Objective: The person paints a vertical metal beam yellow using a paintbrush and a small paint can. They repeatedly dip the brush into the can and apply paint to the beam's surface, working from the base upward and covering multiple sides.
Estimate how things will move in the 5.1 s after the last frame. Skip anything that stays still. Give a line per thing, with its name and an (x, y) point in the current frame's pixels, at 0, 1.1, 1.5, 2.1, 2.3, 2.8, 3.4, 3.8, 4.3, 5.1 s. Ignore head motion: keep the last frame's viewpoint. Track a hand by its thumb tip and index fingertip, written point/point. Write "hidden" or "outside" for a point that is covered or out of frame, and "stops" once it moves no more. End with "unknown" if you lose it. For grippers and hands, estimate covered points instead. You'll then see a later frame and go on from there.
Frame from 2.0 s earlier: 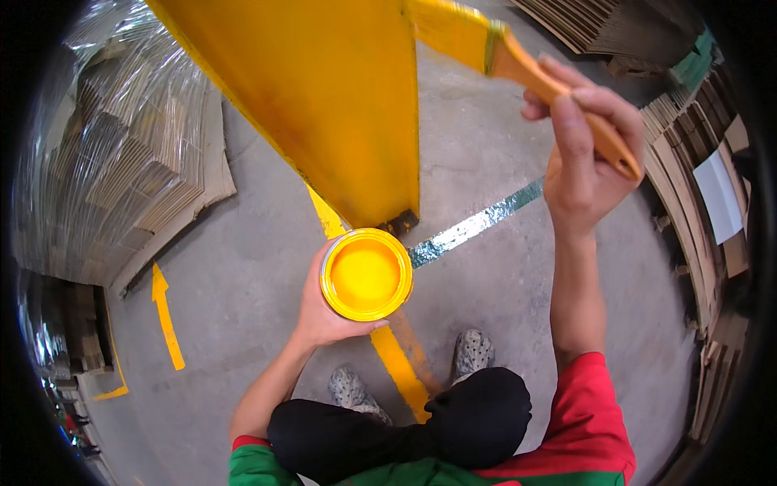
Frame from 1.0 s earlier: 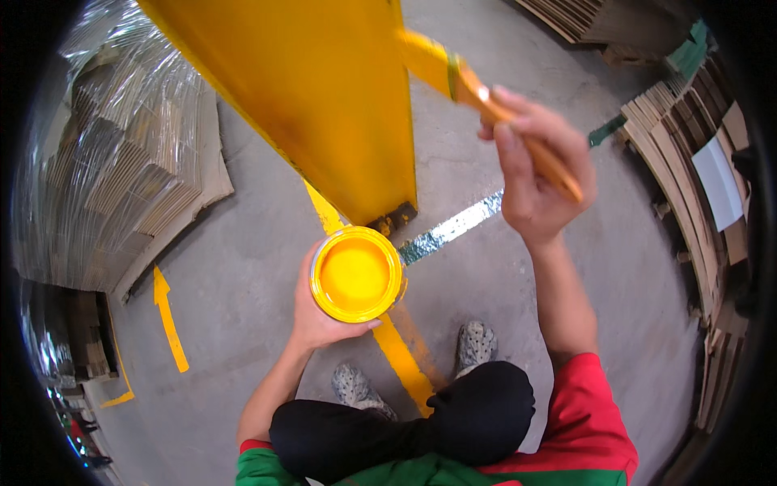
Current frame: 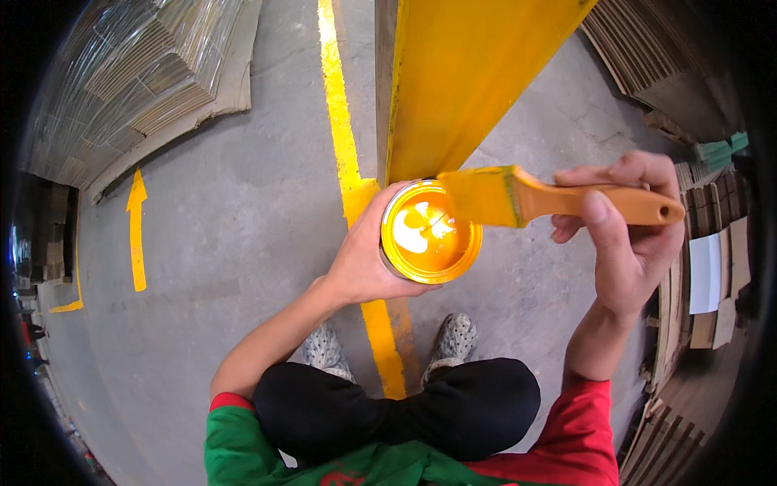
small open can of yellow paint: (431, 232) (437, 224) (431, 227) (402, 233) (401, 235) (394, 235) (387, 239) (384, 234) stops
paintbrush with orange handle: (549, 200) (513, 214) (536, 199) (509, 175) (547, 148) (493, 188) (472, 195) (506, 172) (511, 172) (467, 204)
left hand: (434, 290)/(412, 183) (444, 279)/(416, 176) (437, 280)/(412, 183) (412, 284)/(386, 192) (410, 286)/(385, 192) (402, 287)/(373, 189) (393, 295)/(364, 190) (393, 290)/(356, 183) (393, 289)/(357, 183) unknown
right hand: (589, 203)/(604, 172) (560, 216)/(538, 219) (578, 216)/(561, 213) (511, 194)/(520, 190) (541, 179)/(559, 176) (489, 204)/(498, 198) (468, 204)/(474, 197) (503, 194)/(513, 189) (507, 193)/(516, 188) (464, 208)/(469, 201)

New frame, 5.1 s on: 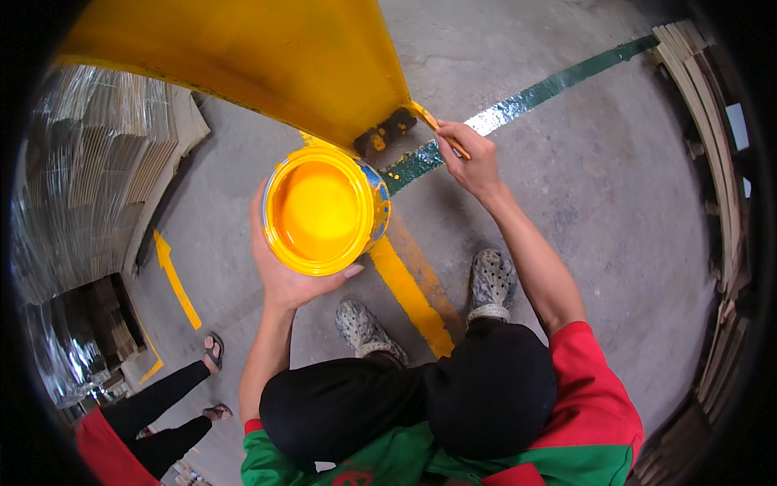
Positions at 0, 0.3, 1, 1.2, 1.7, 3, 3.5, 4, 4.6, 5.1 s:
small open can of yellow paint: (322, 211) (321, 211) (323, 209) (325, 210) (325, 212) (298, 196) (303, 198) (291, 190) (272, 213) (260, 238)
paintbrush with orange handle: (438, 129) (438, 102) (432, 110) (434, 130) (451, 103) (284, 196) (296, 149) (317, 223) hidden (112, 36)
right hand: (437, 134)/(439, 125) (443, 121)/(447, 111) (439, 133)/(442, 123) (434, 134)/(435, 127) (462, 101)/(462, 106) (278, 202)/(302, 142) (286, 133)/(298, 95) (386, 274)/(330, 286) unknown

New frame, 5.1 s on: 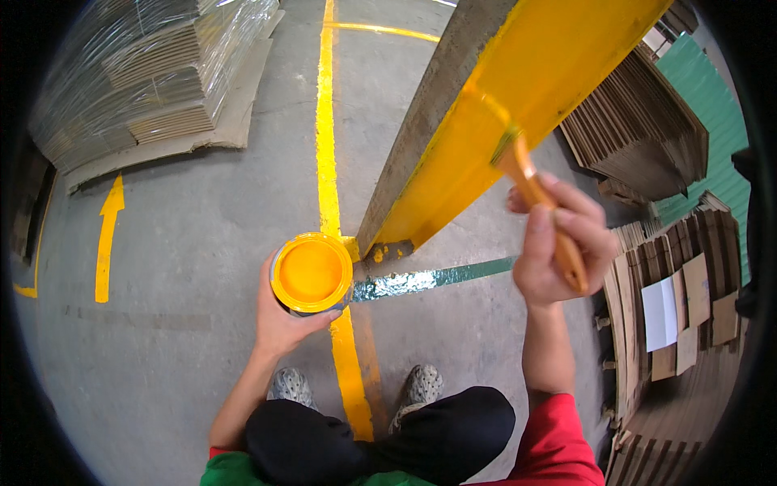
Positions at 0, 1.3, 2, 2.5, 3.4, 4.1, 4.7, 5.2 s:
small open can of yellow paint: (312, 275) (305, 286) (303, 291) stops
paintbrush with orange handle: (522, 170) (418, 235) (398, 246) (434, 229) (409, 246) (407, 249) (372, 265) (389, 273)
left hand: (338, 315)/(290, 248) (334, 325)/(279, 258) (331, 331)/(277, 263) (329, 330)/(274, 260) stops
right hand: (523, 212)/(557, 213) (421, 255)/(433, 257) (401, 266)/(410, 267) (429, 257)/(451, 262) (408, 270)/(424, 275) (407, 271)/(418, 276) (377, 283)/(384, 284) (398, 269)/(403, 275)

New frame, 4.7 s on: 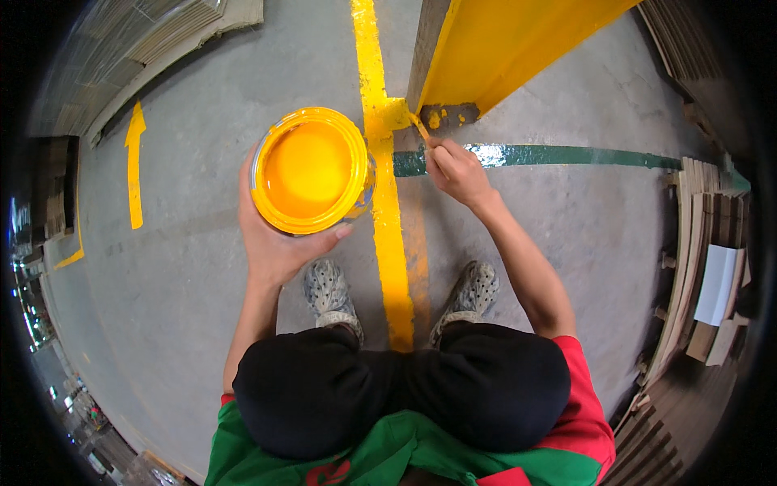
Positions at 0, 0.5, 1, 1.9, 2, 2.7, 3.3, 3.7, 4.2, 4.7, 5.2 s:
small open can of yellow paint: (312, 171) (308, 169) (313, 168) (296, 168) (297, 166) (299, 174) (301, 169) (292, 168) (290, 171) (303, 166) (315, 159)
paintbrush with orange handle: (424, 132) (446, 144) (451, 137) (448, 132) (468, 119) (509, 144) (502, 130) (500, 129) (523, 123) (709, 89) (650, 79)
left hand: (349, 228)/(273, 138) (344, 223)/(271, 137) (343, 223)/(272, 135) (319, 215)/(258, 134) (320, 211)/(259, 131) (322, 221)/(258, 141) (323, 216)/(261, 134) (315, 215)/(255, 137) (311, 215)/(251, 139) (328, 214)/(264, 129) (347, 212)/(286, 124)
right hand: (429, 155)/(438, 157) (457, 139)/(463, 148) (458, 129)/(465, 141) (450, 123)/(460, 138) (470, 110)/(478, 128) (515, 139)/(513, 143) (503, 124)/(503, 129) (501, 123)/(500, 127) (526, 113)/(521, 120) (718, 129)/(715, 113) (663, 89)/(656, 93)

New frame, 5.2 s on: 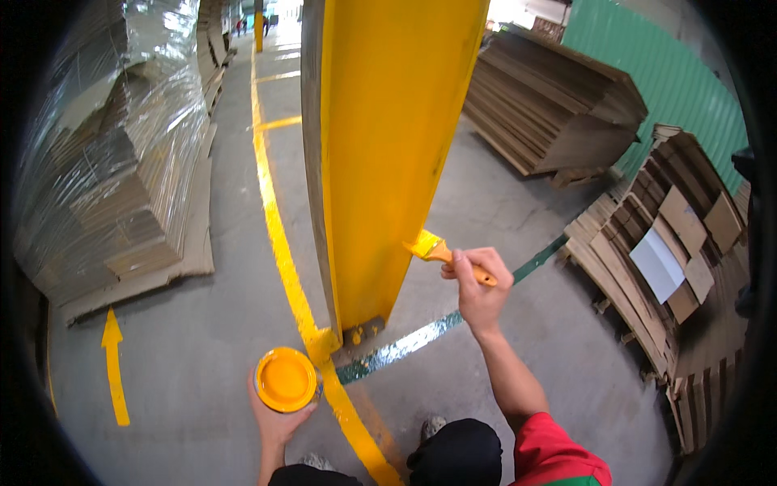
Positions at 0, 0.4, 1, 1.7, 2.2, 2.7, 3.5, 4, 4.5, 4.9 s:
small open can of yellow paint: (288, 380) (290, 378) (303, 379) (298, 380) (274, 363) (358, 373) (380, 422) (369, 454) (360, 442) (342, 445)
paintbrush with orange handle: (448, 256) (565, 85) (472, 135) (459, 105) (454, 243) (531, 262) (395, 194) (406, 96) (399, 1) hidden
left hand: (316, 406)/(263, 361) (318, 406)/(265, 361) (331, 409)/(278, 357) (329, 407)/(288, 356) (310, 408)/(234, 336) (417, 403)/(288, 355) (443, 428)/(312, 420) (433, 460)/(293, 456) (422, 450)/(294, 441) (410, 450)/(278, 442)
right hand: (457, 256)/(456, 260) (589, 114)/(597, 100) (466, 123)/(476, 126) (461, 145)/(471, 149) (462, 261)/(470, 249) (558, 266)/(552, 256) (393, 189)/(397, 186) (411, 85)/(413, 95) outside unknown

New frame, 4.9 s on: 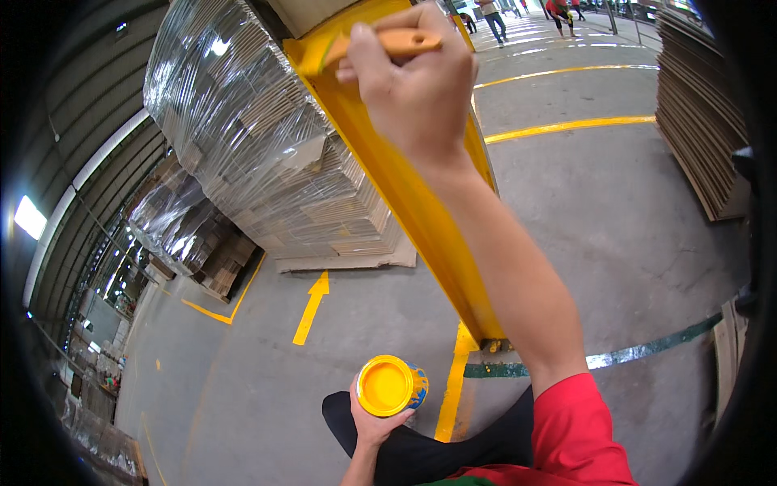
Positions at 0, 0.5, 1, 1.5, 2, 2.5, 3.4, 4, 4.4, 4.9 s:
small open can of yellow paint: (390, 386) (389, 389) (387, 382) (405, 349) (421, 343) (409, 311) (299, 172) (278, 234) (267, 263) (270, 255)
paintbrush with orange handle: (358, 49) (353, 101) (328, 110) (421, 318) (430, 317) (433, 245) (448, 126) (293, 76) (325, 117) (333, 105)
left hand: (415, 410)/(367, 370) (414, 414)/(366, 373) (414, 407)/(366, 366) (433, 385)/(377, 325) (447, 378)/(392, 316) (428, 350)/(382, 279) (292, 243)/(289, 148) (273, 298)/(278, 199) (256, 324)/(259, 230) (265, 320)/(261, 223)
right hand: (353, 35)/(375, 45) (344, 76)/(364, 84) (356, 128)/(338, 113) (432, 300)/(440, 283) (427, 302)/(439, 280) (436, 213)/(458, 177) (516, 26)/(499, 63) (249, 119)/(251, 51) (285, 162)/(299, 109) (310, 124)/(357, 101)

